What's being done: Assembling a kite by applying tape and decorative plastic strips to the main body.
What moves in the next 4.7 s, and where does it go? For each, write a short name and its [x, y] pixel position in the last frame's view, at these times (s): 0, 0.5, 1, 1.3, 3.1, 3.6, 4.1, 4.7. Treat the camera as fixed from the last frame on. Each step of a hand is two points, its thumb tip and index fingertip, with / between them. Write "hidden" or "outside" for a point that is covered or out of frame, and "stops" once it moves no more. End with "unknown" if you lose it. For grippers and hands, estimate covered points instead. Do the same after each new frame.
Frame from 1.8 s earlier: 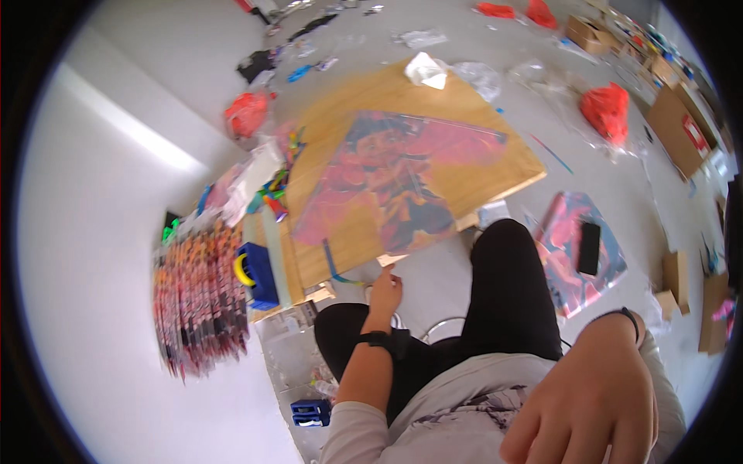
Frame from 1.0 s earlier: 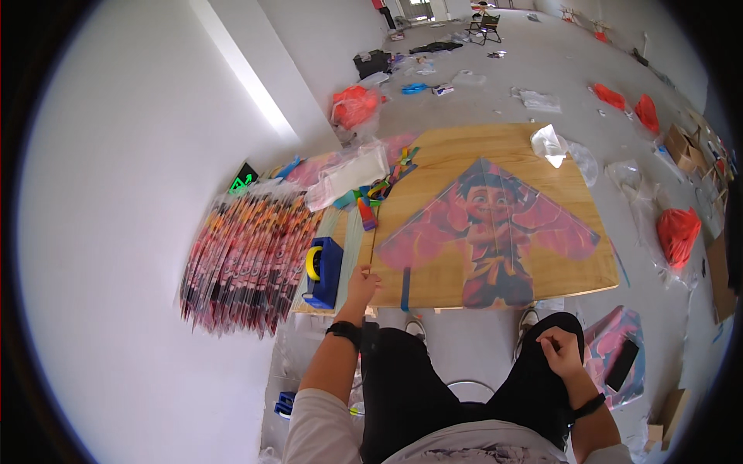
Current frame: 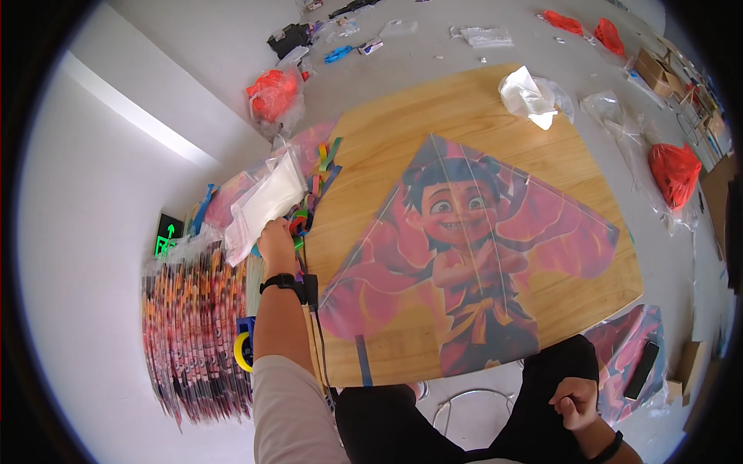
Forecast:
rainbow plastic strip: hidden [281, 220] [221, 221] [196, 231] hidden hidden hidden hidden
left hand: [288, 226]/[285, 225] [266, 223]/[263, 223] [202, 206]/[201, 208] [187, 238]/[195, 249] unknown
right hand: [562, 399]/[555, 404] [558, 394]/[552, 403] [560, 384]/[553, 395] [550, 386]/[542, 394] unknown

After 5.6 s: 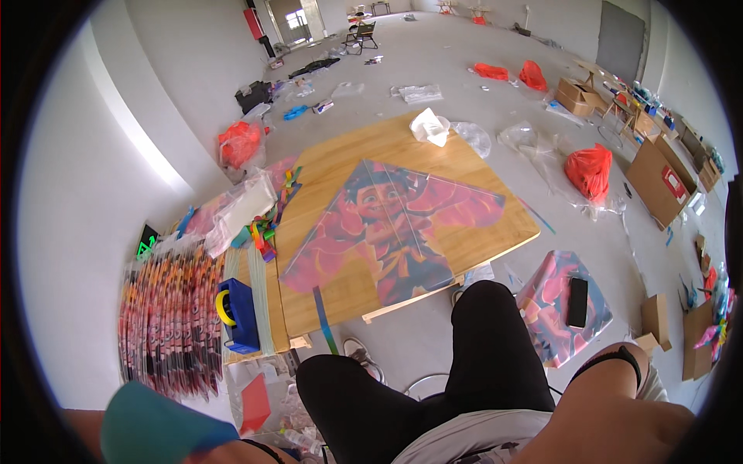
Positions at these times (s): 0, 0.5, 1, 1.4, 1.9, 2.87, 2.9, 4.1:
rainbow plastic strip: [157, 427] outside outside [395, 348] [392, 339] [445, 359] [443, 359] [437, 350]
left hand: outside/[249, 447] outside outside [393, 358]/[391, 326] [379, 348]/[350, 309] [431, 366]/[419, 337] [432, 366]/[420, 337] [219, 338]/[214, 338]
right hand: outside [663, 266]/[650, 330] [679, 261]/[650, 324] [449, 353]/[437, 313] [426, 375]/[415, 361] [448, 346]/[458, 341] [444, 351]/[454, 345] [463, 354]/[469, 349]

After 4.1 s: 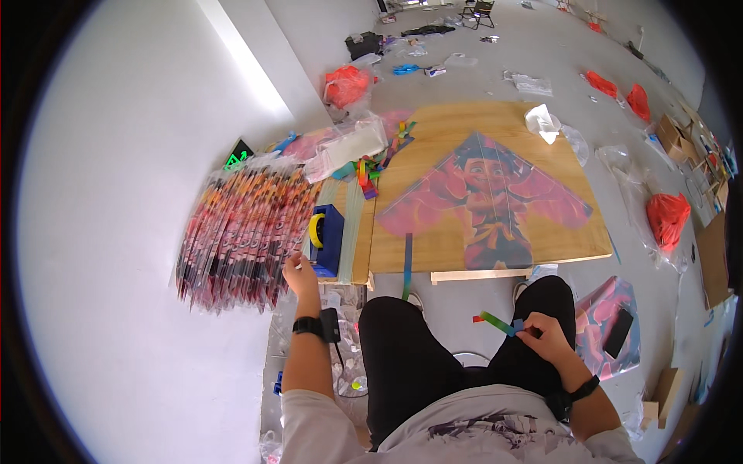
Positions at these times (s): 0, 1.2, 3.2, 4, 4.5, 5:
left hand: [298, 256]/[292, 254] [317, 273]/[322, 276] [497, 334]/[488, 275] [478, 303]/[501, 310] [469, 297]/[492, 298] [467, 294]/[490, 295]
right hand: [519, 335]/[525, 332] [516, 330]/[521, 327] [499, 338]/[502, 333] [506, 324]/[507, 322] stops

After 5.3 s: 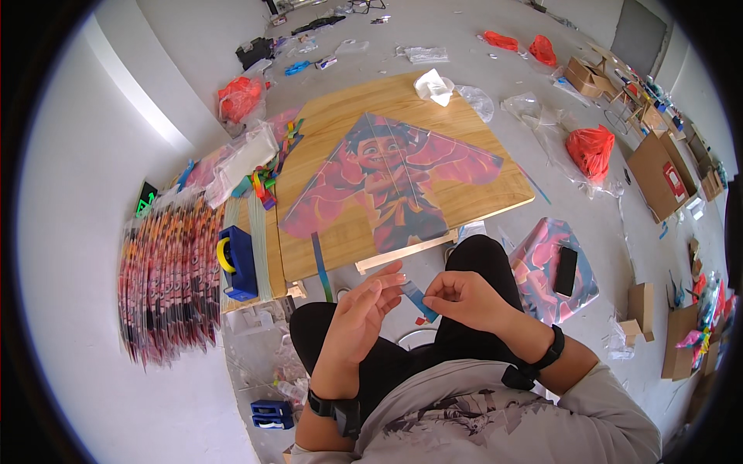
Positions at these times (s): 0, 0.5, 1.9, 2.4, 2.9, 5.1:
rainbow plastic strip: [421, 303] [422, 304] [421, 304] [421, 303] [419, 305] [445, 265]
left hand: [372, 284]/[399, 276] [374, 284]/[399, 275] [372, 284]/[403, 283] [373, 283]/[399, 279] [376, 283]/[399, 278] [471, 272]/[466, 227]

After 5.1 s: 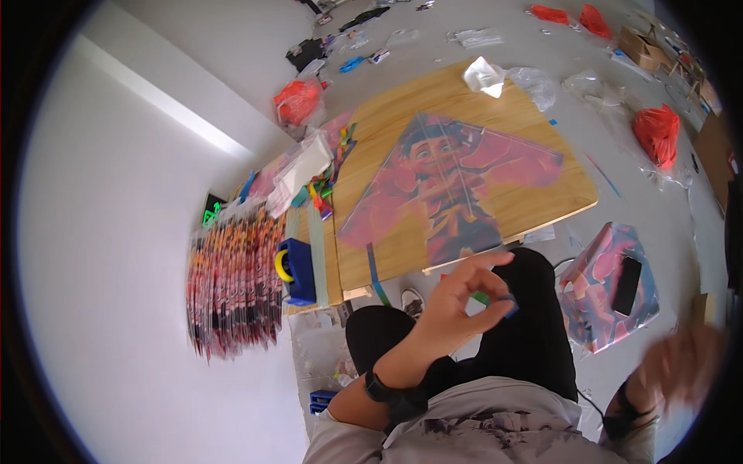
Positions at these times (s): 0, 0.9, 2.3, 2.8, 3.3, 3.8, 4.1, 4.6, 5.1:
rainbow plastic strip: [485, 299] [573, 270] [555, 233] [556, 233] [557, 234] [558, 233] [554, 235] [558, 239] [559, 232]
left hand: [513, 308]/[514, 257] [572, 254]/[576, 226] [541, 186]/[537, 183] [542, 186]/[537, 184] [542, 187]/[537, 185] [543, 184]/[538, 176] [534, 181]/[535, 173] [534, 200]/[547, 192] [500, 196]/[500, 172]

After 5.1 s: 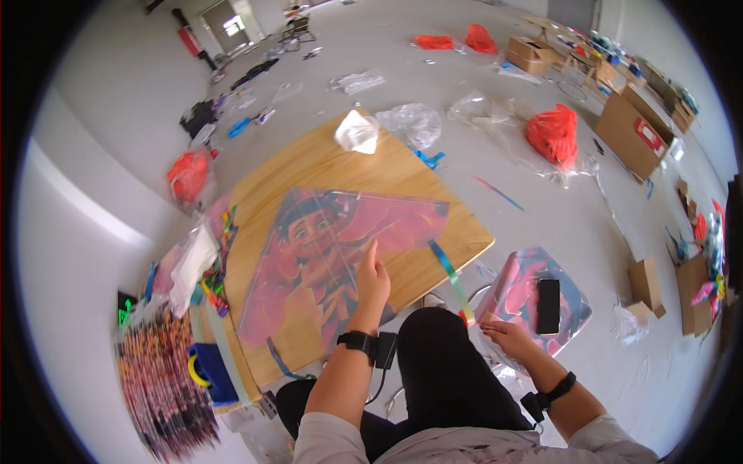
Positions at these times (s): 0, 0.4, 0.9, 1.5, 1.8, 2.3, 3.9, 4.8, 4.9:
cartoon character kite: [325, 258] [330, 251] [326, 241] [321, 233] [319, 231] [317, 232] hidden [314, 235] [314, 235]
rainbow plastic strip: [282, 364] [282, 365] [276, 349] [272, 338] [271, 338] [273, 341] hidden [278, 333] [278, 333]
rainbow plastic strip: [453, 278] [451, 258] [448, 251] [441, 245] [438, 244] [436, 241] hidden [423, 242] [423, 242]
left hand: [381, 264]/[376, 239] [363, 301]/[344, 282] [359, 280]/[338, 261] [347, 265]/[329, 247] [341, 266]/[329, 248] [354, 273]/[346, 256] unknown
right hand: [486, 333]/[481, 327] [485, 328]/[478, 324] [445, 342]/[440, 341] [439, 340]/[434, 339] [438, 341]/[434, 341] [435, 339]/[431, 339] [437, 344]/[433, 344] [430, 338]/[427, 339] [429, 338]/[427, 339]

